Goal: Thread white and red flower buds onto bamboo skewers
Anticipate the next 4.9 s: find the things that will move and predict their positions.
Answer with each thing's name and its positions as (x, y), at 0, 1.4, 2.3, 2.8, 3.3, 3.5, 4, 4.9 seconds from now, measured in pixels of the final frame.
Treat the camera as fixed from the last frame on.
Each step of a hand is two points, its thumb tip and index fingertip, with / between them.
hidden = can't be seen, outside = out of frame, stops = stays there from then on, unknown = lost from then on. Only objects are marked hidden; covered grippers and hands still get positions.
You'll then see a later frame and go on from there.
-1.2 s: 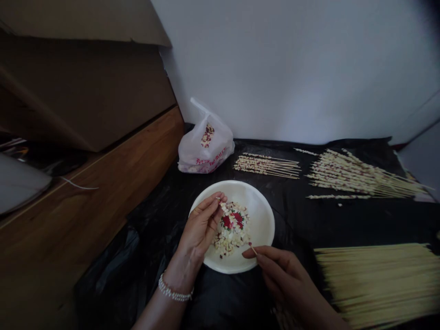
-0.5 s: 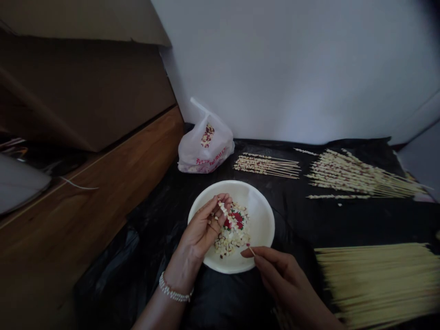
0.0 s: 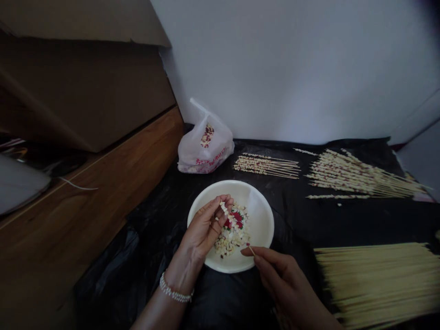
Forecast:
bamboo skewer threaded with flower buds: (241, 237) (264, 159) hidden hidden hidden hidden hidden hidden
bare bamboo skewer: hidden hidden hidden (325, 247) (244, 234) (244, 232) (246, 228) (245, 226)
left hand: (220, 200)/(225, 197) (222, 207)/(223, 194) (221, 208)/(221, 194) (219, 197)/(227, 195) (227, 207)/(229, 194) (222, 199)/(226, 201) (225, 207)/(227, 197) (231, 207)/(233, 201)
right hand: (250, 258)/(237, 257) (263, 166)/(263, 159) (361, 268)/(332, 262) (352, 255)/(322, 245) (246, 243)/(234, 247) (243, 242)/(231, 248) (246, 234)/(236, 242) (244, 231)/(233, 236)

